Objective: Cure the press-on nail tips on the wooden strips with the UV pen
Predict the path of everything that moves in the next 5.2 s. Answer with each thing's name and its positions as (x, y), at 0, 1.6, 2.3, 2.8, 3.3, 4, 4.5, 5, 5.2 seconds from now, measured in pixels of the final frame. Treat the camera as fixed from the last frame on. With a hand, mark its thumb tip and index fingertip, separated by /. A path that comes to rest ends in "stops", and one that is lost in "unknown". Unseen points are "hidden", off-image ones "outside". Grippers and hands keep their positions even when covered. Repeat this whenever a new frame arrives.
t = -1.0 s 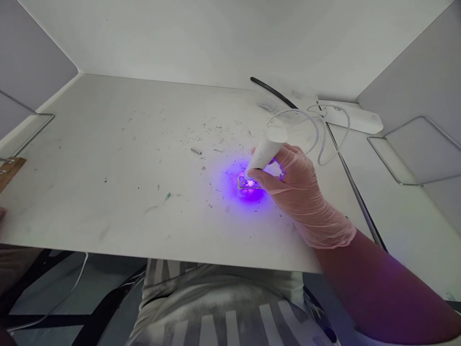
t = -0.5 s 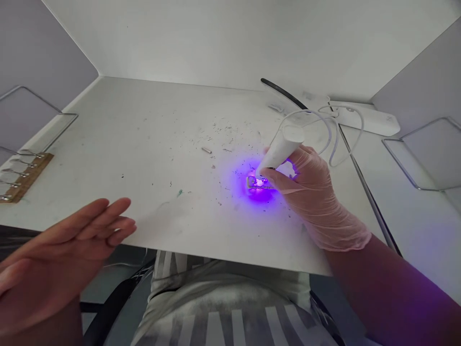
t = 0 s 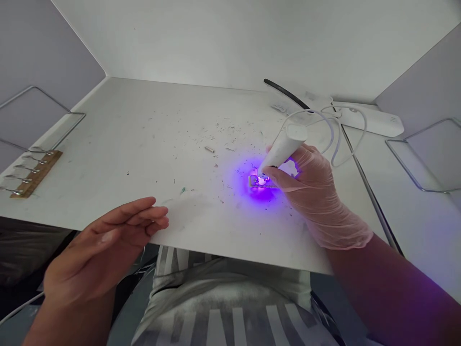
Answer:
wooden strip with nail tips: (38, 173) hidden hidden (163, 131) (229, 136) (235, 139) stops

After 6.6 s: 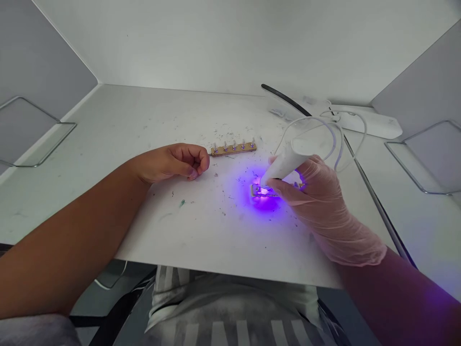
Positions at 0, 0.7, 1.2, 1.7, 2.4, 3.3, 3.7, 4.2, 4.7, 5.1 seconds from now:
left hand: (195, 177)/(199, 173) (201, 178)/(187, 173) (198, 160)/(194, 157) (202, 158)/(200, 158) (203, 157)/(202, 157) (205, 157)/(203, 157) (203, 159)/(201, 161) (203, 158)/(200, 163) stops

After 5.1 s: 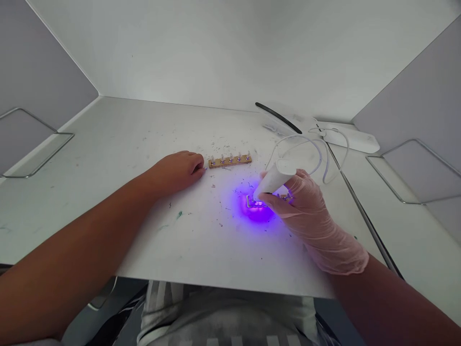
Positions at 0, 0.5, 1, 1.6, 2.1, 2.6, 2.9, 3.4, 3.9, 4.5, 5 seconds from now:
white UV pen lamp: (275, 178) (276, 178) (276, 178) (302, 158) (320, 159) (275, 203) (292, 178) (285, 167) (262, 172) (259, 177) (264, 179)
left hand: (201, 170)/(194, 174) (201, 172)/(194, 175) (201, 173)/(194, 175) (202, 165)/(191, 166) (207, 167)/(205, 165) (268, 209)/(273, 190) (240, 192)/(239, 174) (220, 167)/(218, 158) (218, 162)/(216, 155) (219, 164)/(219, 153) (217, 162)/(217, 149)
right hand: (260, 191)/(263, 190) (261, 190)/(265, 190) (263, 190)/(265, 189) (278, 174)/(279, 169) (287, 172)/(287, 158) (263, 191)/(270, 180) (268, 181)/(276, 172) (282, 176)/(288, 170) (275, 179)/(279, 174) (273, 182)/(276, 179) (293, 163)/(288, 153)

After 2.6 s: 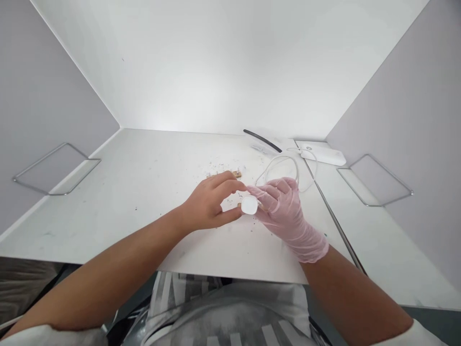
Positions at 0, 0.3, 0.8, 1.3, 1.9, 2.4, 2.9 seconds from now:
white UV pen lamp: (249, 204) (261, 187) (263, 180) (248, 184) (247, 189) stops
left hand: (246, 209)/(248, 195) (230, 199)/(228, 186) (215, 182)/(213, 175) (214, 178)/(212, 173) (214, 179)/(214, 171) (213, 178)/(212, 168) (215, 179)/(215, 173)
right hand: (246, 198)/(248, 189) (250, 191)/(255, 183) (264, 187)/(269, 182) (261, 189)/(265, 186) (261, 193)/(263, 190) (271, 177)/(268, 169) (287, 210)/(286, 197)

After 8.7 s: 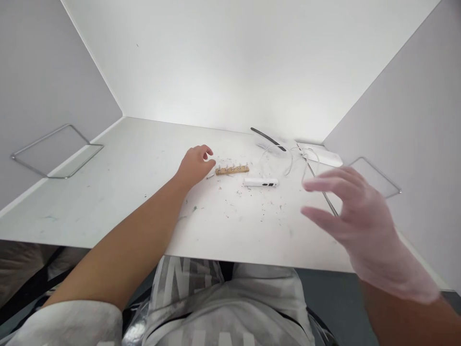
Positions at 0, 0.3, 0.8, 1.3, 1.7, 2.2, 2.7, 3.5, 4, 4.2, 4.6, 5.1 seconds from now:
white UV pen lamp: (260, 182) (260, 182) (259, 182) (261, 183) (259, 183) (278, 156) (287, 153) (278, 162) (279, 162) (276, 163) (274, 166) (274, 166)
wooden strip with nail tips: (232, 170) (232, 170) (234, 170) (234, 169) (234, 169) (239, 175) (245, 185) (245, 191) stops
left hand: (213, 162)/(213, 157) (218, 173)/(218, 165) (219, 176)/(218, 173) (218, 176)/(218, 174) (220, 176)/(219, 174) (224, 181)/(222, 180) (229, 189)/(228, 188) (227, 198)/(225, 195) (213, 163)/(216, 162) stops
right hand: (299, 204)/(297, 190) (263, 178)/(263, 170) (263, 186)/(260, 177) (267, 186)/(262, 177) (264, 185)/(259, 180) (278, 170)/(274, 165) (276, 165)/(275, 160) (268, 177)/(266, 171) (269, 176)/(268, 170) (268, 177)/(265, 172) (267, 180)/(265, 175) (266, 179)/(266, 176)

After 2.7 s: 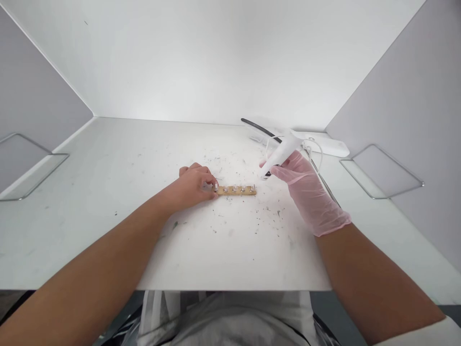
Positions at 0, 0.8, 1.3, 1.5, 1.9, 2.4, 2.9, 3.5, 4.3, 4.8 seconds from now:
white UV pen lamp: (281, 154) (270, 164) (272, 165) (269, 165) (267, 169) (267, 169) (265, 170) stops
wooden strip with nail tips: (236, 190) (235, 199) stops
left hand: (217, 195)/(217, 194) (216, 207)/(214, 202) (195, 167)/(200, 165) (197, 167)/(199, 163) stops
right hand: (270, 167)/(269, 160) (261, 181)/(258, 173) (262, 179)/(261, 171) (261, 180)/(258, 174) (260, 183)/(258, 178) (260, 182)/(259, 179) stops

